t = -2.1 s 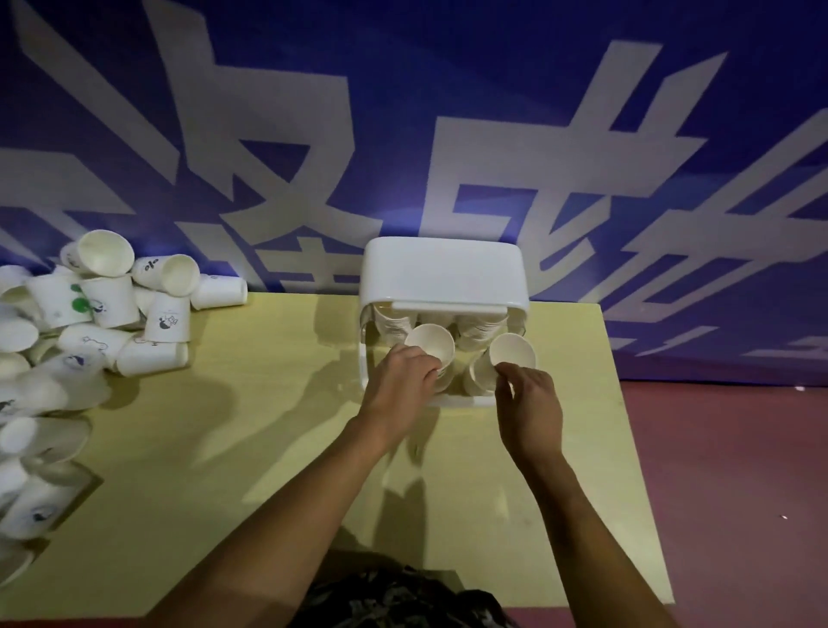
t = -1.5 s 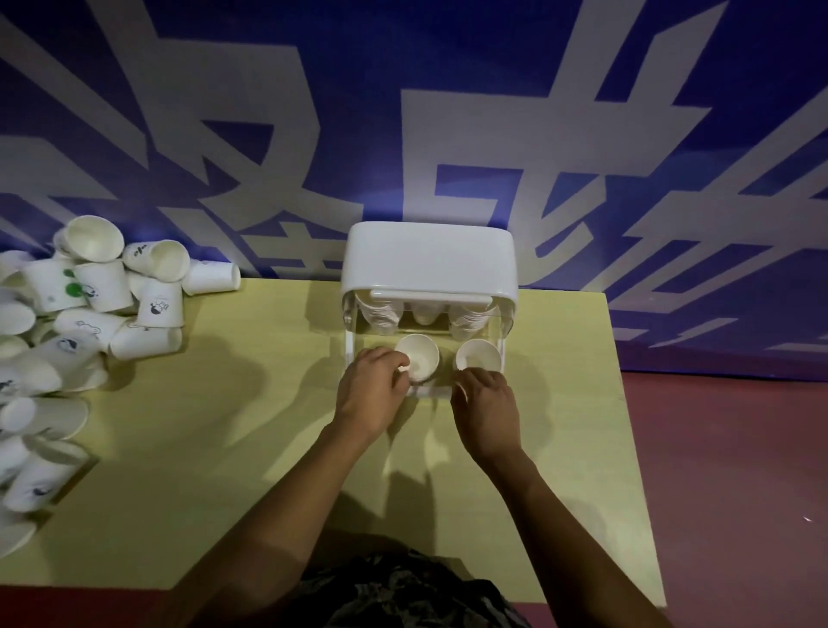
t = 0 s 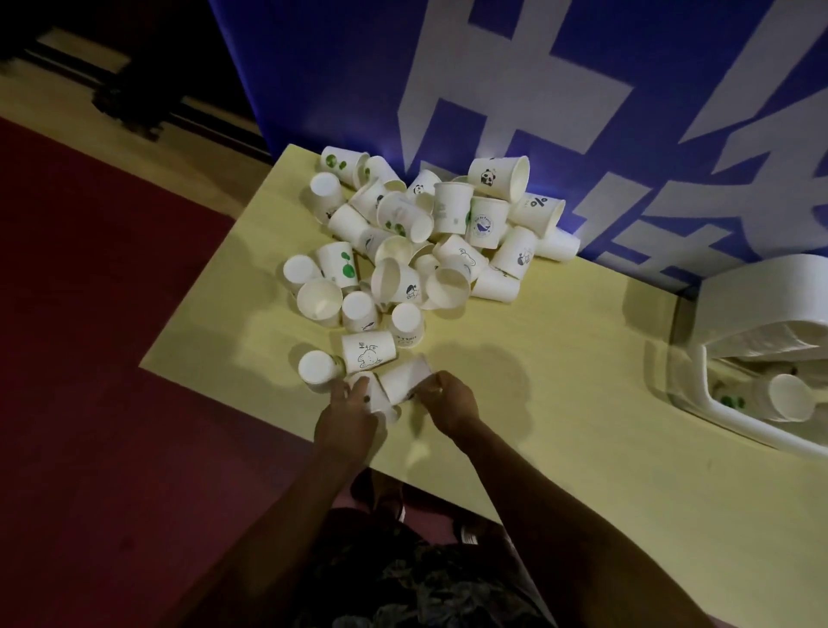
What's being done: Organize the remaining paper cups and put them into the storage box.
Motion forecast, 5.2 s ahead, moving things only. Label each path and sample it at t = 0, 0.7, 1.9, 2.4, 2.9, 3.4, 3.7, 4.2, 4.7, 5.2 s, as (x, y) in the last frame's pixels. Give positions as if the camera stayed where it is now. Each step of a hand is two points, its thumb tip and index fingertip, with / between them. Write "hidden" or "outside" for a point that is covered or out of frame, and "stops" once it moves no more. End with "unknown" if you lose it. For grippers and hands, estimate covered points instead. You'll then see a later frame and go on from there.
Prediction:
white paper cup: (371, 395) (428, 391) outside (791, 393) (796, 402) (788, 402) stops
white paper cup with dark print: (404, 378) (507, 405) outside outside outside outside stops
paper cup with blue logo: (443, 277) (443, 277) (443, 277) (443, 277) (443, 277) (443, 277) (443, 277) (448, 273) (461, 287) (510, 310)
white paper cup: (495, 285) (495, 285) (495, 285) (495, 285) (495, 285) (495, 285) (495, 285) (495, 285) (519, 313) (545, 344)
left hand: (372, 417)/(367, 385) (431, 422)/(431, 406) outside outside/(815, 422) outside/(825, 402) (637, 364)/(636, 360) (515, 313)/(507, 308) (464, 282)/(459, 293) (471, 285)/(459, 302) (515, 316)/(506, 321)
right hand: (421, 394)/(426, 388) (497, 424)/(496, 422) outside outside outside (694, 406)/(677, 401) (608, 370)/(592, 362) (526, 329)/(516, 315) (479, 298)/(490, 278) (559, 353)/(561, 348)

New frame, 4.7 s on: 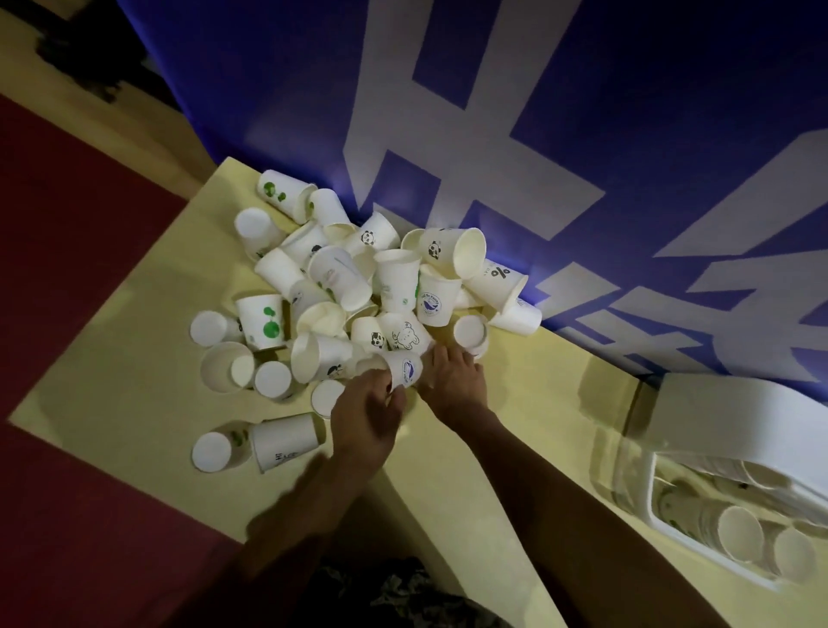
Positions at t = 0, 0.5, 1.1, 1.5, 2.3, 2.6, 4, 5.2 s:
paper cup with blue logo: (395, 369) (447, 402) (613, 507) (787, 564) (734, 525) stops
white paper cup: (460, 396) (484, 439) (698, 555) outside (789, 552) stops
paper cup with animal outline: (406, 333) (406, 333) (406, 333) (406, 333) (406, 333) (406, 333) (411, 352) (708, 542)
paper cup with cartoon figure: (470, 334) (470, 334) (470, 334) (470, 334) (470, 334) (470, 334) (466, 360) (780, 596)
left hand: (400, 381)/(385, 396) (447, 420)/(435, 425) (635, 545)/(621, 556) (821, 627)/(806, 622) (757, 561)/(749, 559) (711, 539)/(708, 535) (416, 366)/(422, 372) (727, 577)/(715, 578)
right hand: (419, 377)/(436, 351) (495, 456)/(499, 449) (697, 591)/(694, 577) outside (773, 581)/(764, 568) (762, 577)/(752, 562) (469, 376)/(484, 348) outside/(783, 627)

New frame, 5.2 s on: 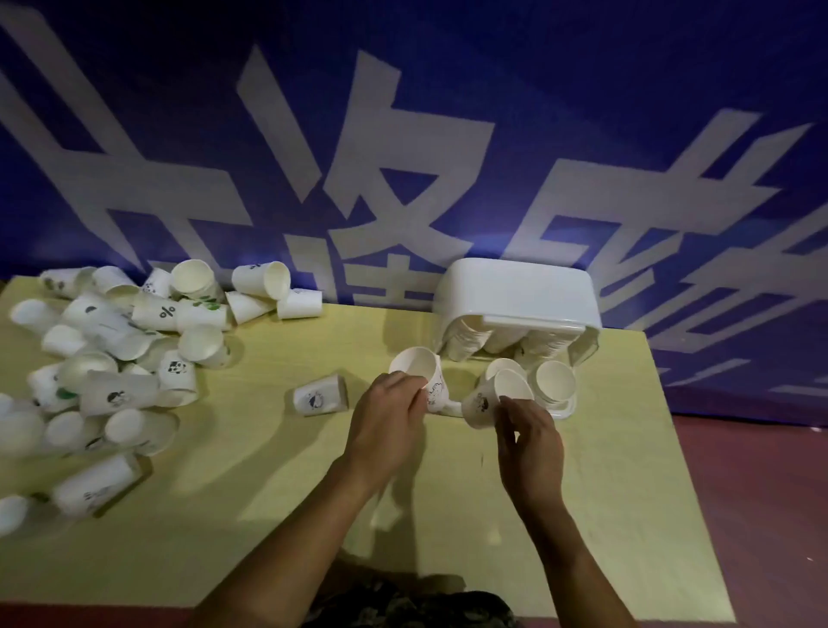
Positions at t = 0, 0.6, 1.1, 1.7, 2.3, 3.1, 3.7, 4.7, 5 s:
paper cup with animal outline: (419, 375) (513, 367) (506, 375) (506, 375) (506, 375) (506, 375) (506, 375) hidden hidden
paper cup with cartoon figure: (498, 395) (571, 377) (554, 379) (554, 379) (554, 379) (554, 379) (554, 379) hidden hidden
paper cup with blue logo: (320, 395) (320, 395) (320, 395) (320, 395) (143, 586) (174, 480) (261, 423) (576, 371) (558, 375)
paper cup with black line drawing: (97, 484) (97, 484) (97, 484) (97, 484) (97, 484) (128, 473) (231, 426) (518, 374) (508, 378)
left hand: (421, 388)/(424, 396) (512, 390)/(515, 393) (488, 389)/(493, 388) (264, 450)/(273, 444) (147, 483)/(160, 476) (113, 505)/(102, 469) (224, 446)/(213, 401) (526, 387)/(534, 351) (527, 393)/(525, 354)
right hand: (500, 412)/(496, 412) (578, 409)/(570, 410) (534, 412)/(532, 392) (324, 519)/(324, 506) (212, 567)/(179, 541) (201, 504)/(222, 447) (279, 445)/(287, 446) (580, 398)/(573, 404) (558, 401)/(553, 403)

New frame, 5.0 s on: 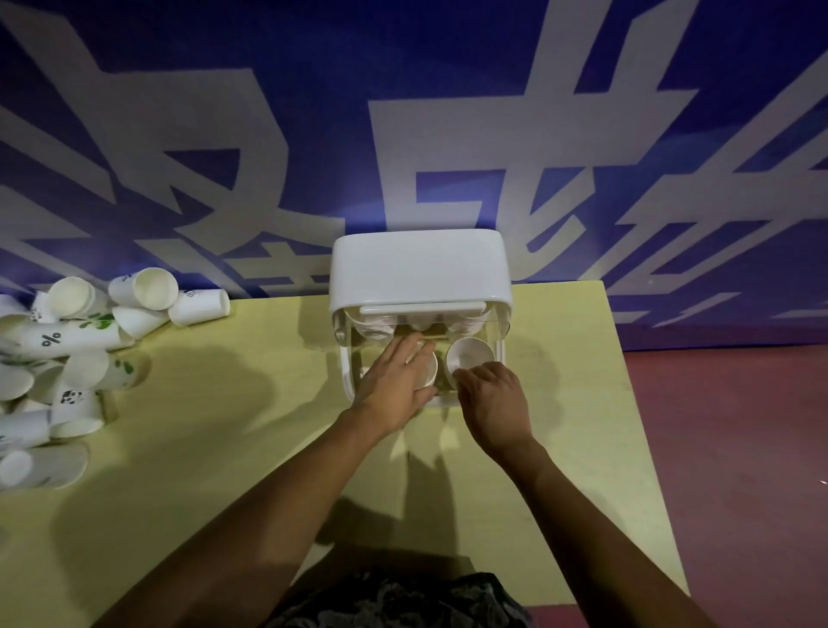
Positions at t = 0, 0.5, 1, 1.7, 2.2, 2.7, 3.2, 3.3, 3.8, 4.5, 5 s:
paper cup with dark lettering: (43, 466) (43, 466) (43, 466) (44, 464) (40, 461) (37, 424) (123, 441) (140, 440) (312, 385) (405, 369) (417, 361)
paper cup with green dots: (98, 370) (98, 370) (98, 370) (99, 364) (110, 372) (79, 374) (151, 373) (185, 380) (399, 387) (473, 362) (471, 359)
left hand: (434, 385)/(431, 339) (323, 384)/(318, 357) (86, 443)/(76, 432) (35, 467)/(12, 459) outside outside (100, 429)/(107, 421) (118, 431)/(131, 424) (295, 404)/(300, 417) (402, 391)/(412, 398) (392, 380)/(401, 369)
right hand: (469, 390)/(464, 392) (355, 391)/(357, 396) (194, 432)/(197, 432) (76, 391)/(79, 376) (79, 398)/(92, 393) (73, 393)/(70, 402) (136, 403)/(135, 401) (175, 409)/(174, 414) (403, 422)/(399, 412) (477, 402)/(466, 397) (440, 387)/(436, 377)

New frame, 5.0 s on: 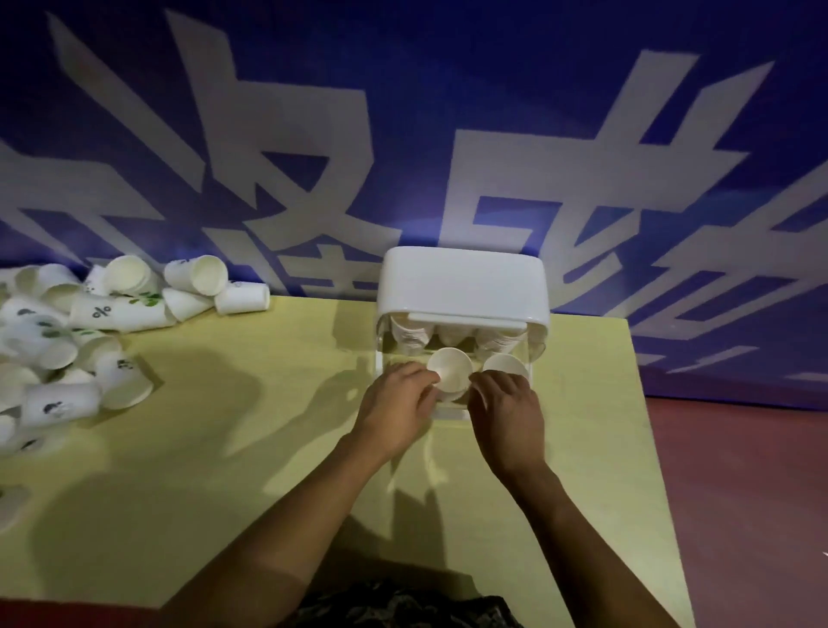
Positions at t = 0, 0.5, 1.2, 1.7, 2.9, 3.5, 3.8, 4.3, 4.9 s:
paper cup with cartoon figure: (60, 403) (60, 403) (62, 397) (63, 379) (436, 352) (446, 371) stops
paper cup with panda print: (122, 379) (122, 379) (122, 379) (145, 359) (522, 366) (506, 378) stops
left hand: (433, 385)/(441, 376) (155, 393)/(153, 378) (25, 409)/(29, 410) (28, 388)/(41, 388) (435, 383)/(439, 387) (451, 389)/(458, 384) (369, 384)/(375, 375) (159, 355)/(157, 347) (125, 313)/(105, 301)
right hand: (476, 398)/(473, 388) (252, 412)/(254, 402) (105, 390)/(106, 394) (126, 366)/(138, 375) (523, 406)/(512, 399) (503, 413)/(494, 402) (431, 402)/(427, 393) (249, 369)/(248, 360) (190, 294)/(206, 280)

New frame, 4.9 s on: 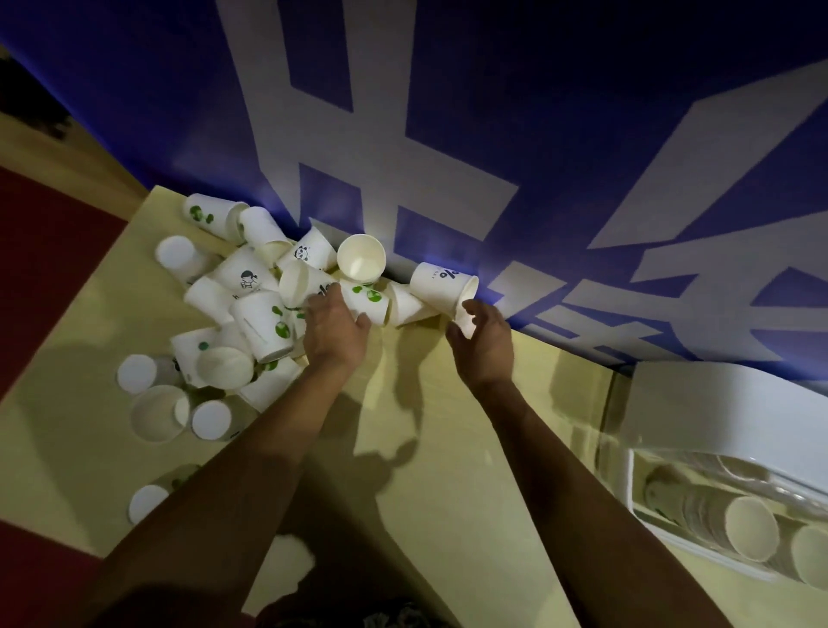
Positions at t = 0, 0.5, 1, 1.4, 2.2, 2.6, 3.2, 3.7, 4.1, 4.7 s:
paper cup with green leaf print: (365, 302) (383, 322) (504, 421) (715, 530) (747, 529) stops
paper cup with percent sign: (444, 289) (465, 334) (614, 476) (805, 586) (799, 548) (808, 550) stops
white paper cup with yellow mark: (408, 304) (408, 304) (408, 304) (408, 304) (408, 304) (408, 304) (408, 304) (408, 304) (421, 306) (439, 433)
paper cup with cartoon figure: (470, 325) (470, 325) (470, 325) (470, 325) (470, 325) (470, 325) (470, 325) (466, 327) (453, 348) (516, 444)
left hand: (362, 315)/(338, 291) (375, 333)/(372, 340) (517, 454)/(516, 450) (757, 596)/(750, 575) (776, 573)/(766, 588) (776, 560)/(766, 539) (490, 438)/(482, 419) (407, 337)/(398, 328) (405, 319)/(402, 319) (425, 448)/(426, 437)
right hand: (450, 323)/(464, 306) (476, 346)/(471, 356) (621, 519)/(616, 508) outside (817, 602)/(804, 591) (815, 606)/(815, 590) (591, 484)/(580, 462) (481, 368)/(481, 336) (450, 362)/(472, 320) (525, 474)/(520, 476)

